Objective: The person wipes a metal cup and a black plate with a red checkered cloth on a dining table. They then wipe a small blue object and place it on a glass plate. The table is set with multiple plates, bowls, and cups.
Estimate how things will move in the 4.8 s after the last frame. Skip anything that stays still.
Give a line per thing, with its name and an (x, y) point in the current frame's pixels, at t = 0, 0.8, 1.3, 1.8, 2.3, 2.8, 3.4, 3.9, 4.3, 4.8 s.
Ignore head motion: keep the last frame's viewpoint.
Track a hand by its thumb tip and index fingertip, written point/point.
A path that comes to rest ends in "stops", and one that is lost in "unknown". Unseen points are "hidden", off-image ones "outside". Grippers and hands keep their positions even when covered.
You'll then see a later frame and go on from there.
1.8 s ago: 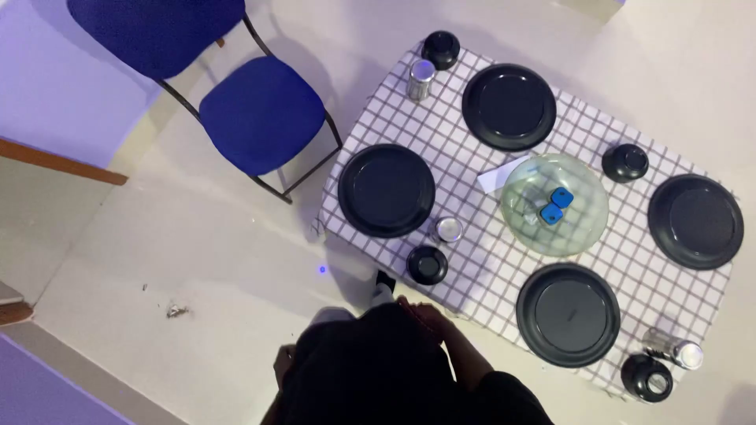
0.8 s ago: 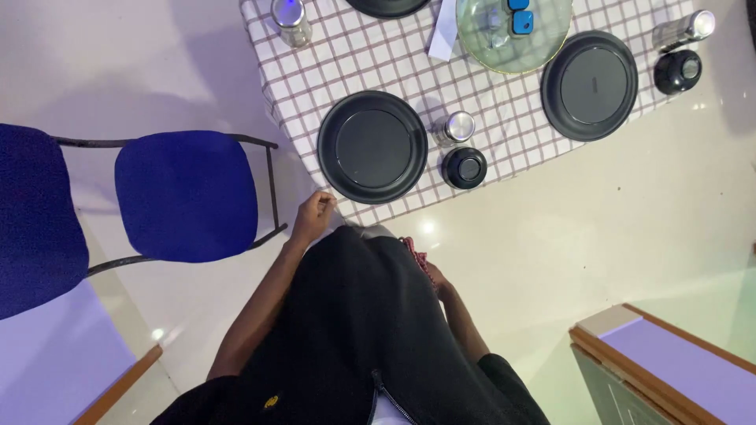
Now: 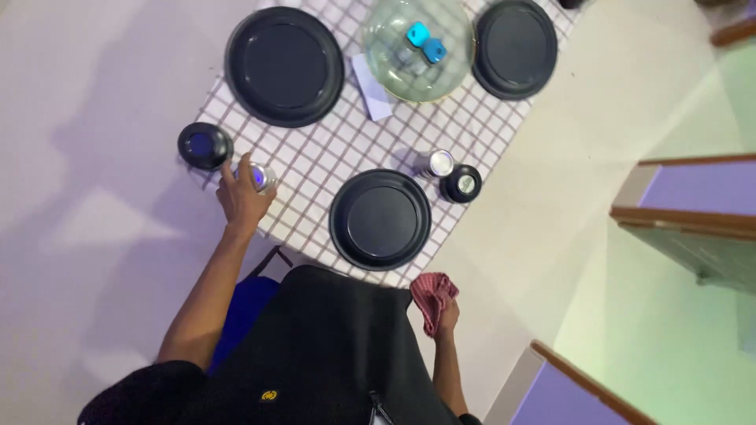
steel cup: (260, 179) (349, 243) (356, 226) (368, 248) (371, 246) (371, 251) (367, 265) (367, 277) (323, 245) (383, 232)
red checkered cloth: (432, 299) (360, 291) (398, 279) (417, 285) (427, 293) (404, 324) (397, 316) (399, 319) (438, 321) (405, 275)
left hand: (274, 187)/(247, 156) (351, 243)/(358, 246) (365, 232)/(379, 221) (385, 260)/(391, 245) (382, 263)/(379, 234) (377, 261)/(377, 254) (386, 297)/(394, 255) (388, 316)/(400, 268) (340, 263)/(351, 220) (402, 279)/(389, 230)
right hand: (446, 289)/(440, 282) (365, 272)/(365, 255) (416, 301)/(416, 263) (431, 268)/(442, 264) (433, 286)/(427, 262) (400, 298)/(395, 273) (385, 297)/(383, 270) (389, 292)/(374, 273) (434, 303)/(419, 275) (400, 286)/(423, 241)

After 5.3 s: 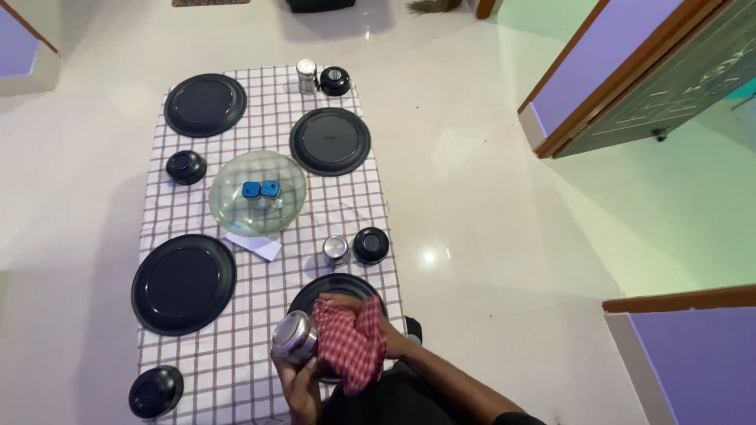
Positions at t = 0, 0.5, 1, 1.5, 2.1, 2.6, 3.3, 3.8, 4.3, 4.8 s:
steel cup: (295, 338) (287, 335) (282, 350) (297, 343) (275, 388) (270, 364) (259, 366) (239, 370) (279, 363) (404, 307)
red checkered cloth: (351, 342) (320, 352) (317, 366) (317, 357) (329, 356) (298, 388) (286, 403) (293, 375) (311, 378) (432, 325)
left hand: (305, 352)/(289, 328) (274, 354)/(294, 332) (277, 359)/(291, 338) (308, 365)/(302, 341) (268, 401)/(282, 356) (273, 377)/(277, 352) (254, 365)/(265, 347) (230, 364)/(235, 358) (274, 357)/(271, 351) (399, 299)/(377, 289)
right hand: (349, 352)/(330, 299) (313, 359)/(301, 316) (298, 363)/(305, 323) (295, 367)/(297, 323) (324, 353)/(318, 342) (274, 392)/(273, 358) (280, 384)/(281, 364) (309, 386)/(313, 351) (317, 409)/(304, 378) (436, 329)/(406, 315)

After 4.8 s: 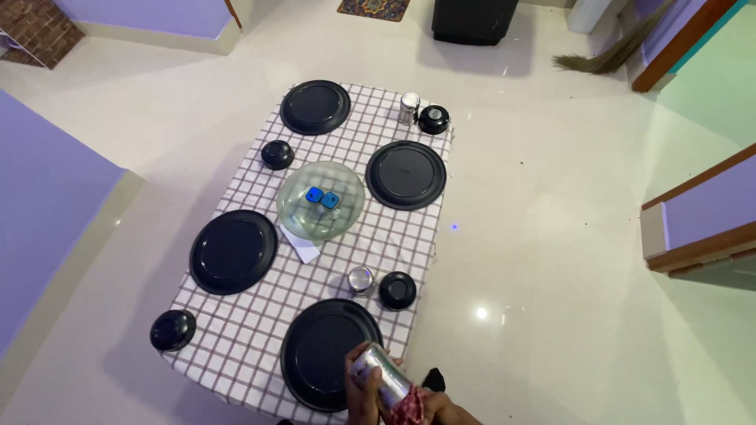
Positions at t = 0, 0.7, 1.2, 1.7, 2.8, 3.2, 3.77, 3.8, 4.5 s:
steel cup: (383, 377) (544, 350) (559, 247) (574, 145) (525, 35) (505, 22) outside outside (481, 8)
red checkered cloth: (408, 408) (551, 392) (544, 286) (564, 198) (542, 19) (503, 25) (483, 12) (485, 10) (507, 2)
left hand: (379, 367)/(368, 343) (527, 336)/(546, 328) (564, 235)/(569, 247) (579, 143)/(579, 138) (530, 24)/(506, 36) (512, 13)/(480, 29) outside/(473, 2) outside/(472, 3) outside/(462, 14)
right hand: (409, 416)/(389, 382) (525, 363)/(511, 347) (548, 267)/(535, 254) (555, 185)/(535, 177) (553, 29)/(536, 25) (507, 21)/(494, 37) (486, 5)/(477, 23) (488, 4)/(479, 21) outside/(495, 5)

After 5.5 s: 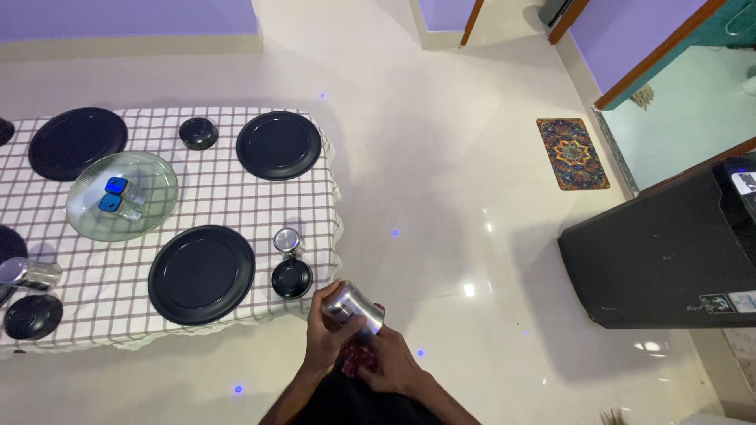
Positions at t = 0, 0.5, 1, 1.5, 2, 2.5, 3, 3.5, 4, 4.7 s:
steel cup: (353, 312) (354, 317) (360, 316) (300, 316) (346, 333) (365, 368) (342, 319) (225, 404) outside outside
red checkered cloth: (358, 360) (363, 370) (353, 372) (408, 364) (366, 325) (369, 332) (379, 330) (308, 383) (214, 403) (134, 329)
left hand: (362, 320)/(342, 286) (354, 320)/(352, 284) (373, 317)/(348, 290) (296, 318)/(301, 283) (349, 330)/(347, 303) (373, 372)/(366, 319) (365, 331)/(331, 294) (223, 401)/(238, 376) outside outside
right hand: (362, 361)/(353, 337) (390, 385)/(352, 327) (355, 379)/(352, 363) (437, 358)/(398, 321) (371, 322)/(368, 294) (370, 314)/(357, 309) (373, 319)/(365, 294) (300, 377)/(282, 371) (200, 388)/(193, 404) (128, 313)/(134, 315)

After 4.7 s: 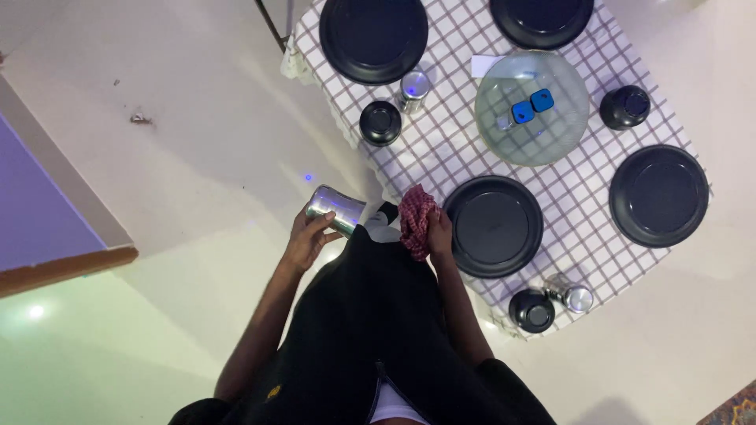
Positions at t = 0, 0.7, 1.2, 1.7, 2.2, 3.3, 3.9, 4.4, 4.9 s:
steel cup: (335, 211) outside outside outside outside stops
red checkered cloth: (417, 221) (431, 162) (428, 167) (429, 164) (428, 165) (427, 168) (388, 180) hidden hidden
left hand: (331, 211)/(331, 196) (398, 0)/outside outside (448, 14)/outside (357, 11)/(359, 9) outside (182, 126)/(185, 126) (140, 72)/(145, 80) outside
right hand: (429, 210)/(424, 208) (400, 165)/(432, 158) (393, 172)/(428, 160) (394, 165)/(434, 152) (393, 164)/(433, 155) (390, 170)/(433, 159) (363, 184)/(389, 175) (244, 133)/(254, 136) (243, 45)/(249, 54)

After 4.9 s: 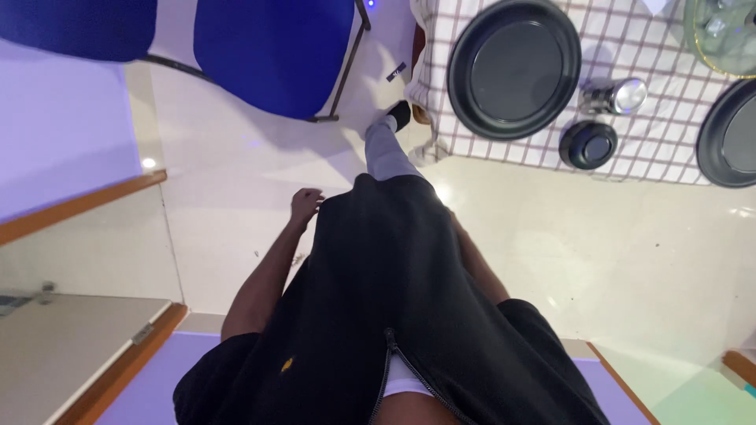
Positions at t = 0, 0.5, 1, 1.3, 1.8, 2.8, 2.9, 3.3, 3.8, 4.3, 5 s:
red checkered cloth: hidden hidden hidden hidden hidden (491, 117) (486, 123) (492, 124) (491, 122) (457, 127) (406, 115)
black plate: (514, 70) (514, 70) (514, 70) (514, 70) (514, 70) (515, 65) (509, 62) (518, 61) (543, 40) (491, 42) (436, 48)
left hand: (322, 185)/(324, 187) (388, 38)/(384, 31) outside outside outside (542, 48)/outside (549, 37)/outside (583, 2)/(574, 7) outside outside outside/(426, 2)
right hand: (427, 201)/(425, 198) (435, 156)/(432, 155) (422, 132)/(409, 144) (413, 80)/(397, 83) (420, 99)/(421, 108) (501, 106)/(503, 138) (502, 107)/(504, 138) (519, 118)/(512, 120) (533, 143)/(521, 123) (476, 121)/(477, 126) (420, 106)/(437, 116)

